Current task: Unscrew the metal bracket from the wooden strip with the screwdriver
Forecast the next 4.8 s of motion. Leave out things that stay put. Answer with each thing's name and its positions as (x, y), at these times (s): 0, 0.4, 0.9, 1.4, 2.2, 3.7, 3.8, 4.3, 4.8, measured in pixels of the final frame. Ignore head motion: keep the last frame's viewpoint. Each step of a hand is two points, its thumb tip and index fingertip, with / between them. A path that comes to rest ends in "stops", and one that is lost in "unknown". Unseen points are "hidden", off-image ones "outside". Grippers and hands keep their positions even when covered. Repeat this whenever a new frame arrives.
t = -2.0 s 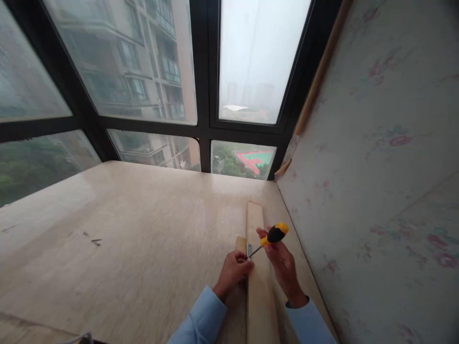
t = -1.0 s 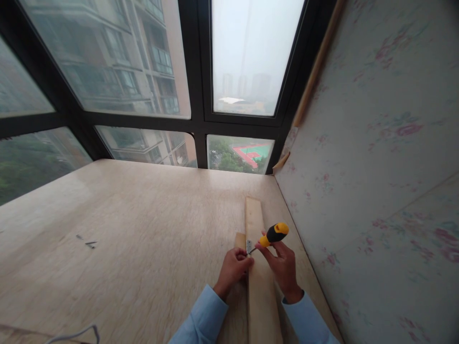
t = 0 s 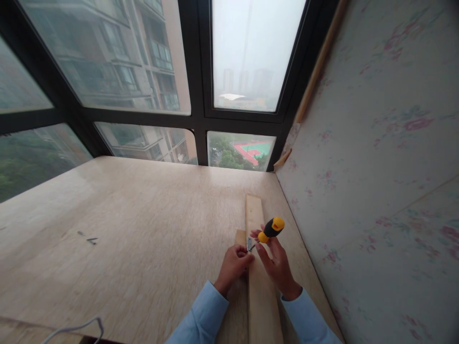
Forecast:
yellow and black screwdriver: (268, 232) (270, 229) (273, 232) (274, 235) (276, 234) (273, 232) (273, 231) (286, 229) (273, 233)
right hand: (258, 245)/(256, 233) (261, 242)/(258, 235) (262, 241)/(263, 230) (259, 244)/(262, 230) (263, 241)/(263, 227) (271, 241)/(266, 227) (271, 242)/(266, 226) (280, 237)/(278, 223) (272, 237)/(273, 243)

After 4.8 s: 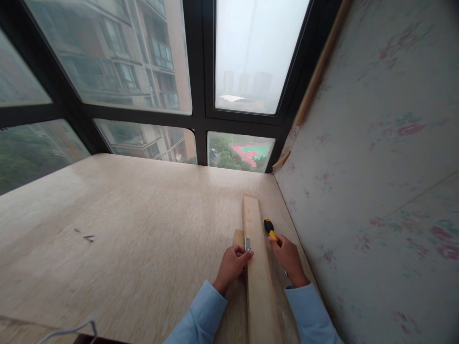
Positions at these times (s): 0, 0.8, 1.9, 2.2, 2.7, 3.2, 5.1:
small metal screw: hidden hidden (245, 250) (246, 251) (248, 252) (255, 246) (65, 258)
right hand: (271, 236)/(271, 243) (268, 241)/(268, 240) (249, 252)/(244, 245) (247, 249)/(245, 248) (251, 246)/(250, 251) (259, 243)/(255, 245) (109, 252)/(105, 250)

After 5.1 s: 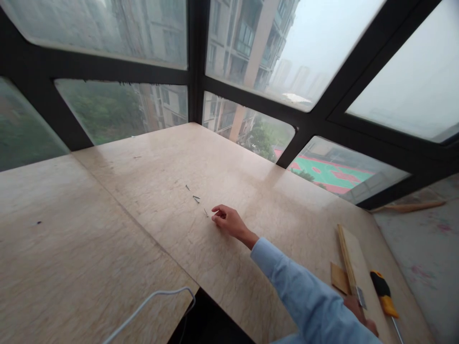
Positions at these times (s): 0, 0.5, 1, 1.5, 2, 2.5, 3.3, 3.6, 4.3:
small brown wooden plate: (339, 278) (337, 273) (334, 269) (313, 249) (218, 220) (216, 210) stops
small metal bracket: (361, 297) (361, 297) (361, 297) (361, 297) (361, 297) (361, 296) (362, 294) (361, 293) (367, 286)
right hand: (215, 218)/(211, 214) (285, 250)/(278, 236) (334, 280)/(323, 250) (309, 257)/(305, 226) (218, 230)/(208, 210) (276, 255)/(268, 236) (370, 305)/(357, 283) (372, 305)/(362, 292) (373, 298)/(367, 287)

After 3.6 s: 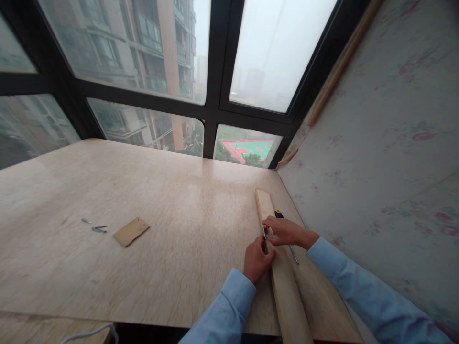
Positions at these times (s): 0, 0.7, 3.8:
small metal bracket: (266, 233) (265, 227) (141, 226)
left hand: (273, 252)/(269, 239) (273, 253)/(270, 242) (277, 252)/(274, 247)
right hand: (272, 238)/(266, 233) (269, 233)/(266, 228) (249, 216)/(248, 221)

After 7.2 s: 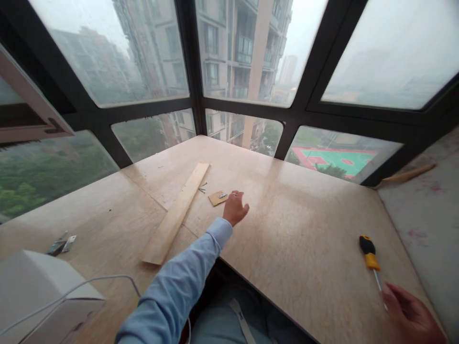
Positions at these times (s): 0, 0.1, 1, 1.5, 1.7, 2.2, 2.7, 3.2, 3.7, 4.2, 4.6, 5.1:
yellow and black screwdriver: (371, 258) (371, 258) (247, 217) (203, 202) stops
left hand: (245, 205)/(244, 195) (260, 217)/(264, 206) (253, 224)/(250, 221) (200, 212)/(200, 205) (206, 211)/(202, 202) (266, 238)/(277, 230) (305, 239)/(312, 237) (308, 245)/(311, 246) (309, 243)/(304, 249) (299, 226)/(289, 236) (307, 235)/(291, 243) (302, 236)/(293, 247)

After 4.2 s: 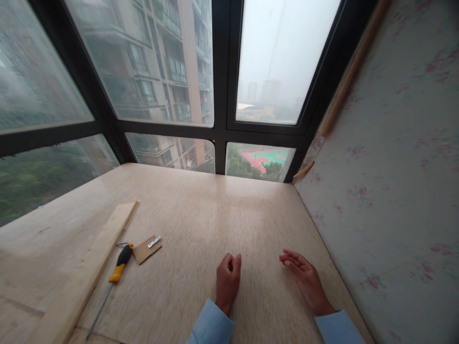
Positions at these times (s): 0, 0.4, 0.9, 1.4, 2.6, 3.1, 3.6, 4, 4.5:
long wooden strip: (89, 269) (89, 269) (89, 269) (89, 269) (83, 283) (82, 282) (103, 267) (184, 240) (270, 253)
left hand: (239, 255)/(233, 271) (248, 262)/(236, 279) (244, 266)/(239, 282) (225, 273)/(225, 267) (96, 285)/(63, 284) (95, 287)/(56, 283) (119, 272)/(72, 264) (193, 255)/(163, 238) (282, 259)/(260, 241)
right hand: (286, 261)/(284, 251) (286, 261)/(283, 253) (293, 263)/(289, 271) (292, 266)/(288, 269) unknown

